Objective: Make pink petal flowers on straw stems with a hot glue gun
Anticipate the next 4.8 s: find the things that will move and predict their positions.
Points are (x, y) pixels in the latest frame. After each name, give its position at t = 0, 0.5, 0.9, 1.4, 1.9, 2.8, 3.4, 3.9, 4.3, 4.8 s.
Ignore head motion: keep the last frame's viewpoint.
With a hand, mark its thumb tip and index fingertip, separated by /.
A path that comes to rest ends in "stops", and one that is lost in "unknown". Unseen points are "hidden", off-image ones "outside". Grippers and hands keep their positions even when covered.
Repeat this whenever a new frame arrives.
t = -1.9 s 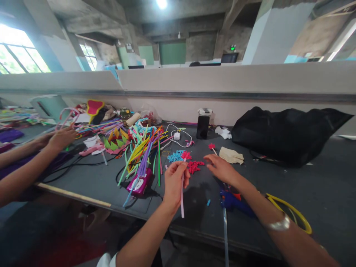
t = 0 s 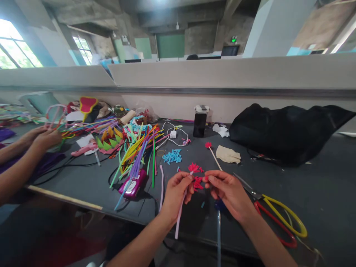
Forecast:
pink petal flower on a pale straw stem: (192, 173) (199, 176) (201, 176) (202, 177) (203, 177) (202, 175) (197, 173) (191, 169) (190, 169) (188, 169)
blue hot glue gun: (220, 204) (220, 204) (220, 204) (220, 204) (220, 204) (220, 204) (220, 204) (224, 198) (225, 200) (242, 187)
left hand: (193, 175)/(193, 180) (201, 177)/(199, 182) (203, 178)/(202, 183) (204, 180)/(204, 185) (205, 181)/(206, 184) (203, 179)/(203, 181) (198, 176)/(200, 180) (192, 171)/(194, 176) (191, 172)/(192, 177) (191, 172)/(189, 177)
right hand: (210, 177)/(205, 175) (209, 178)/(208, 177) (210, 178)/(207, 177) (210, 177)/(208, 177) (210, 177)/(209, 177) (211, 181)/(209, 175) (221, 180)/(217, 174) (228, 204)/(225, 183) (234, 208)/(227, 190) (245, 193)/(235, 185)

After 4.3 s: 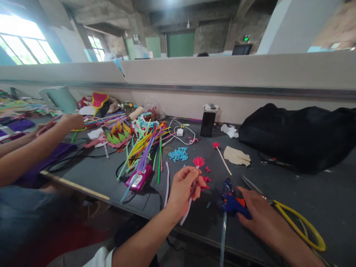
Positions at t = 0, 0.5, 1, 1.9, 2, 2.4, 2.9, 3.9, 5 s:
pink petal flower on a pale straw stem: (198, 166) (196, 166) (199, 168) (213, 178) (213, 178) (214, 179) (214, 179) (203, 169) (203, 170)
blue hot glue gun: (233, 202) (253, 189) (248, 192) (243, 192) (240, 192) (242, 191) (240, 193) (237, 197) (232, 198)
left hand: (199, 169)/(200, 174) (200, 169)/(197, 174) (202, 170)/(198, 174) (212, 184)/(213, 188) (212, 184)/(213, 187) (212, 185)/(216, 187) (214, 185)/(217, 188) (204, 172)/(203, 179) (205, 173)/(205, 178)
right hand: (241, 210)/(235, 191) (255, 196)/(244, 187) (244, 199)/(230, 192) (224, 184)/(227, 178) (230, 181)/(225, 182) (234, 181)/(227, 180) unknown

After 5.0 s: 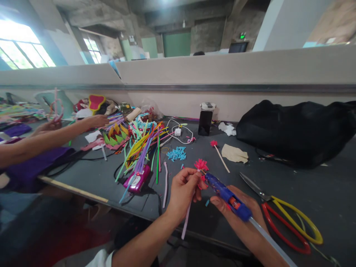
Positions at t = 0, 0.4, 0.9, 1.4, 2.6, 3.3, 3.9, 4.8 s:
pink petal flower on a pale straw stem: (200, 169) (200, 169) (199, 168) (198, 169) (193, 165) (195, 166) (204, 173) (206, 175)
small pink petal: hidden hidden hidden hidden (206, 168) (206, 178) (209, 174) (208, 174)
left hand: (202, 172)/(201, 177) (201, 172)/(201, 177) (201, 171)/(201, 177) (198, 172)/(199, 178) (194, 168)/(194, 172) (197, 169)/(196, 174) (207, 175)/(206, 180) (208, 178)/(208, 182)
right hand: (213, 198)/(225, 210) (213, 197)/(224, 210) (212, 199)/(221, 207) (216, 197)/(223, 198) (212, 168)/(212, 170) (209, 174)/(208, 175) (213, 175)/(212, 173) (212, 175)/(212, 174)

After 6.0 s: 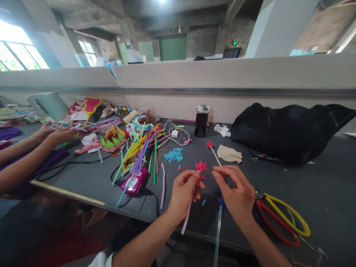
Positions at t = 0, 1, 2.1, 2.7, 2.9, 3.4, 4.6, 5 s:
pink petal flower on a pale straw stem: (200, 171) (189, 167) (190, 166) (194, 168) stops
blue hot glue gun: (222, 197) (225, 194) (247, 187) (223, 191) stops
left hand: (201, 173)/(200, 177) (190, 169)/(192, 173) (191, 168)/(194, 172) (194, 170)/(197, 176) stops
right hand: (216, 173)/(214, 170) (229, 192)/(225, 181) (237, 194)/(236, 192) (217, 200)/(220, 204) (216, 200)/(220, 205) (216, 200)/(220, 204) (216, 198)/(222, 206) (215, 198)/(218, 195)

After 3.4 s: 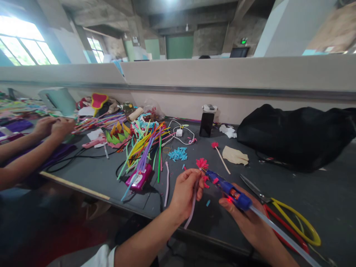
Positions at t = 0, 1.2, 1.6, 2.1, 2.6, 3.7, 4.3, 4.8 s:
pink petal flower on a pale straw stem: (201, 168) (201, 168) (200, 168) (194, 164) (194, 161) (200, 165) (205, 169) (207, 170)
blue hot glue gun: (229, 191) (230, 191) (231, 193) (235, 195) (237, 199) (238, 205) stops
left hand: (201, 170)/(203, 176) (202, 170)/(204, 177) (200, 170)/(202, 175) (196, 167)/(197, 170) (196, 164)/(198, 166) (201, 168)/(203, 172) (205, 172)/(204, 176) (206, 173)/(205, 178)
right hand: (222, 201)/(226, 206) (223, 199)/(228, 207) (222, 199)/(225, 196) (245, 202)/(240, 194) (247, 199)/(242, 186) (221, 175)/(222, 179) (218, 174)/(217, 167) (215, 175)/(217, 168)

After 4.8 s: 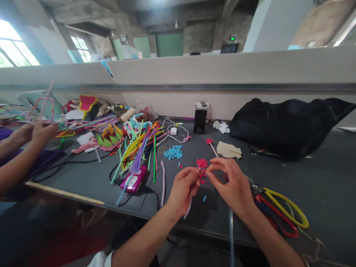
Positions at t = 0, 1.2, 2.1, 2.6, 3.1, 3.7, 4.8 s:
pink petal flower on a pale straw stem: (201, 167) (203, 169) (198, 166) (195, 164) (193, 163) (193, 163) (197, 166)
right hand: (209, 170)/(211, 164) (211, 171)/(212, 169) (220, 165)/(222, 167) (213, 170)/(212, 171) (206, 175)/(206, 176) (208, 172)/(208, 177) (201, 173)/(202, 173)

